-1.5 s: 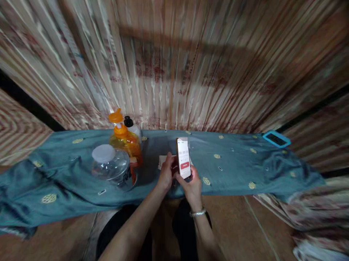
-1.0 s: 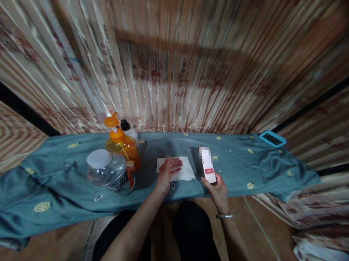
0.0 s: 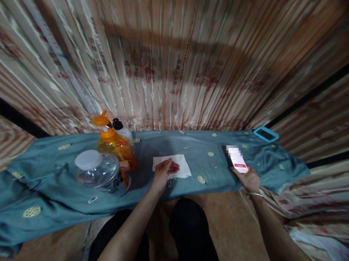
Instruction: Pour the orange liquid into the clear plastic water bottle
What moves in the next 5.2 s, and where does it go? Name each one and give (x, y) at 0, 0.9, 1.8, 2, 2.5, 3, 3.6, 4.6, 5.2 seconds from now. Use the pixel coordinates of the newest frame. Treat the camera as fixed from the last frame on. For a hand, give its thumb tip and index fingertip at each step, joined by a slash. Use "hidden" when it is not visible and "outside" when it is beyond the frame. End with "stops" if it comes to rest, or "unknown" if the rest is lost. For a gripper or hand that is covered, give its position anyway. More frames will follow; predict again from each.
smartphone: (237, 159) hidden (251, 157) (251, 159) stops
clear plastic water bottle: (105, 175) (105, 175) (105, 175) (105, 175) (105, 175) (105, 175) (105, 175) (111, 171) (115, 169)
white bottle cap: (89, 159) (89, 159) (89, 159) (89, 159) (89, 159) (89, 159) (89, 159) (109, 152) (116, 152)
left hand: (174, 157)/(176, 166) (176, 159)/(177, 166) (176, 158)/(178, 165) (177, 158)/(178, 165) (176, 159)/(176, 164) (170, 168)/(171, 176) (152, 183)/(146, 171) (126, 172)/(100, 163) (129, 174)/(104, 164)

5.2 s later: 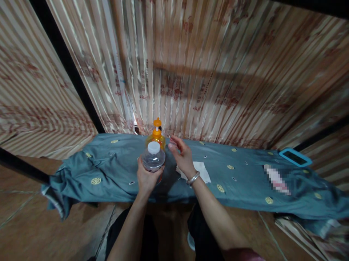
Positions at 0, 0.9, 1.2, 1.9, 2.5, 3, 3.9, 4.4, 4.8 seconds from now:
clear plastic water bottle: (153, 159) (162, 163) (166, 161) (164, 162) stops
white bottle cap: (154, 148) (162, 149) (167, 148) (165, 148) (163, 148) (178, 139) hidden hidden hidden
orange soap bottle: (156, 140) (156, 140) (156, 140) (156, 140) (156, 140) (156, 140) (156, 140) (154, 145) (178, 143)
orange pump dispenser with tube: (157, 128) (157, 128) (157, 128) (157, 128) (157, 128) (157, 128) (157, 128) (156, 129) (189, 122)
left hand: (163, 165)/(146, 154) (171, 168)/(156, 155) (173, 167)/(159, 153) (171, 169)/(158, 154) stops
right hand: (169, 145)/(170, 137) (150, 150)/(165, 149) (157, 151)/(168, 147) (162, 155)/(170, 150) (160, 157)/(161, 144) (175, 148)/(175, 139) (198, 157)/(202, 149) (151, 139)/(156, 137) (179, 130)/(183, 132)

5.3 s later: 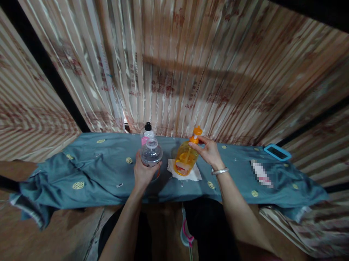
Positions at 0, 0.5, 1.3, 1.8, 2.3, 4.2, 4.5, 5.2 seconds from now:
orange pump dispenser with tube: (196, 136) (199, 138) (195, 135) (201, 137) (199, 138) (200, 138) (197, 140) (210, 128)
left hand: (159, 163)/(143, 150) (158, 169)/(132, 152) (190, 163)/(181, 152) (191, 167)/(182, 155) (189, 168)/(181, 156) stops
right hand: (189, 143)/(190, 141) (190, 146)/(193, 143) (187, 145)/(191, 141) (189, 147)/(193, 136) (192, 149)/(195, 135) (194, 148)/(193, 138) (189, 152)/(192, 141) (200, 143)/(205, 129)

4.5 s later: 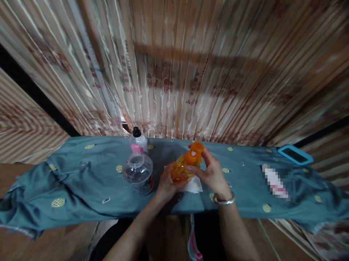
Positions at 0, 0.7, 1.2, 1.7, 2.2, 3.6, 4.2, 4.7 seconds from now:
orange soap bottle: (183, 167) (186, 170) (188, 172) stops
orange pump dispenser with tube: (194, 153) (211, 145) (239, 132) (240, 131) (232, 129) (237, 131) (346, 186) (256, 196)
right hand: (185, 166)/(190, 150) (197, 161)/(205, 142) (219, 146)/(226, 128) (228, 142)/(233, 129) (221, 140)/(225, 129) (228, 141)/(233, 127) outside (253, 190)/(252, 191)

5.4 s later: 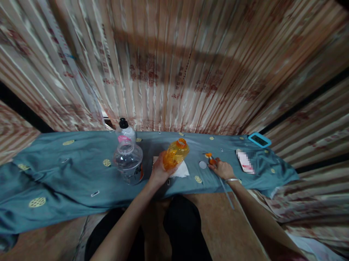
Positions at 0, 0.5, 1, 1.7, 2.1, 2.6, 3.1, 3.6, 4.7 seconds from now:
clear plastic water bottle: (129, 163) (129, 163) (129, 163) (128, 162) (129, 163) (153, 180) (191, 189) (203, 180) (203, 179)
orange soap bottle: (175, 155) (175, 156) (175, 158) (183, 170) (183, 170) (183, 170) (183, 170) (177, 154) (178, 153)
left hand: (176, 168)/(168, 153) (176, 167)/(169, 154) (174, 169)/(162, 151) (140, 169)/(113, 155) (141, 169)/(125, 161) (168, 189)/(154, 172) (184, 200)/(182, 166) (180, 161)/(170, 141) (180, 160)/(172, 147)
right hand: (209, 164)/(216, 162) (204, 176)/(210, 165) (186, 197)/(188, 183) (150, 199)/(149, 187) (145, 198)/(145, 191) (173, 185)/(158, 182) (206, 205)/(187, 196) (218, 202)/(203, 191) (217, 199)/(208, 192)

